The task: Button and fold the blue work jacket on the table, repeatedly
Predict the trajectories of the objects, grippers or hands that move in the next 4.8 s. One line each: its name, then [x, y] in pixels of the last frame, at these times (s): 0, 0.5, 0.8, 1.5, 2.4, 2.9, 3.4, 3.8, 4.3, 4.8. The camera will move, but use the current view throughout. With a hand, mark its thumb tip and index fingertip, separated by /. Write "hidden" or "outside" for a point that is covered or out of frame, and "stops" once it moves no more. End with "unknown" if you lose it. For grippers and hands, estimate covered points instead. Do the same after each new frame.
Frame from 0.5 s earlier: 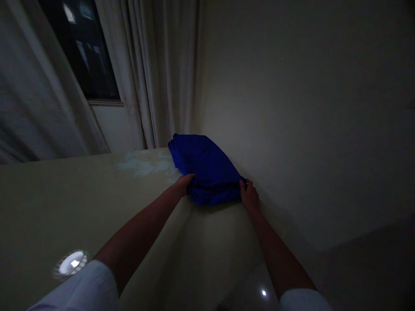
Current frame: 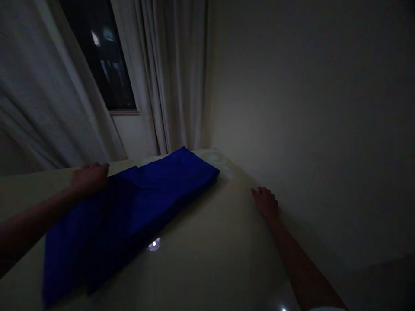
blue work jacket with neon stripes: [130, 207] [116, 208] [86, 198] [60, 178] hidden hidden [125, 189] [171, 219] [166, 222] [180, 269]
folded plain blue garment: [139, 238] [108, 252] [72, 238] hidden hidden hidden outside stops
left hand: [119, 177]/[116, 171] [199, 196]/[205, 182] [156, 192]/[168, 179] [123, 183]/[111, 168] unknown
right hand: [253, 189]/[257, 188] [254, 189]/[257, 189] [254, 190]/[257, 189] [252, 191]/[257, 190] [253, 192]/[257, 189] [253, 192]/[256, 190] [252, 191]/[257, 189] [255, 188]/[253, 188] [230, 193]/[228, 188] [265, 216]/[258, 218]

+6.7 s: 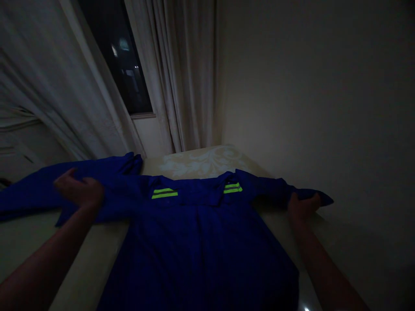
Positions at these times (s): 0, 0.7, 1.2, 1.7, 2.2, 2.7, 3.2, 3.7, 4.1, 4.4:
blue work jacket with neon stripes: [200, 238] [200, 231] [202, 232] [197, 234] [197, 235] [201, 234] [207, 226] [201, 237] [203, 266] [203, 267]
right hand: [292, 192]/[313, 191] [288, 191]/[304, 186] [287, 191]/[300, 185] [287, 192]/[298, 186] [284, 191]/[294, 184] [283, 191]/[294, 184] [283, 188]/[296, 183] [293, 192]/[300, 190] [247, 296]/[240, 276] outside

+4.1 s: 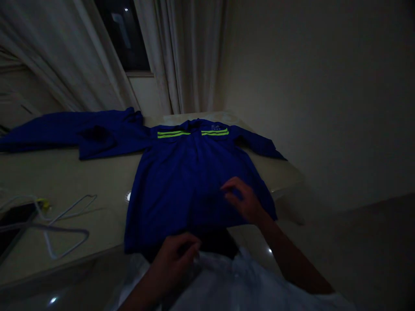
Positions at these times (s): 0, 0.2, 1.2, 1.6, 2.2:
blue work jacket with neon stripes: [198, 177] [197, 181] [198, 181] [197, 191] [197, 183]
left hand: [198, 240]/[200, 242] [195, 225]/[201, 223] [205, 229]/[209, 234] unknown
right hand: [226, 191]/[224, 184] [205, 219]/[200, 218] [212, 207]/[210, 202] [191, 143]/[189, 139] [193, 138]/[191, 134]

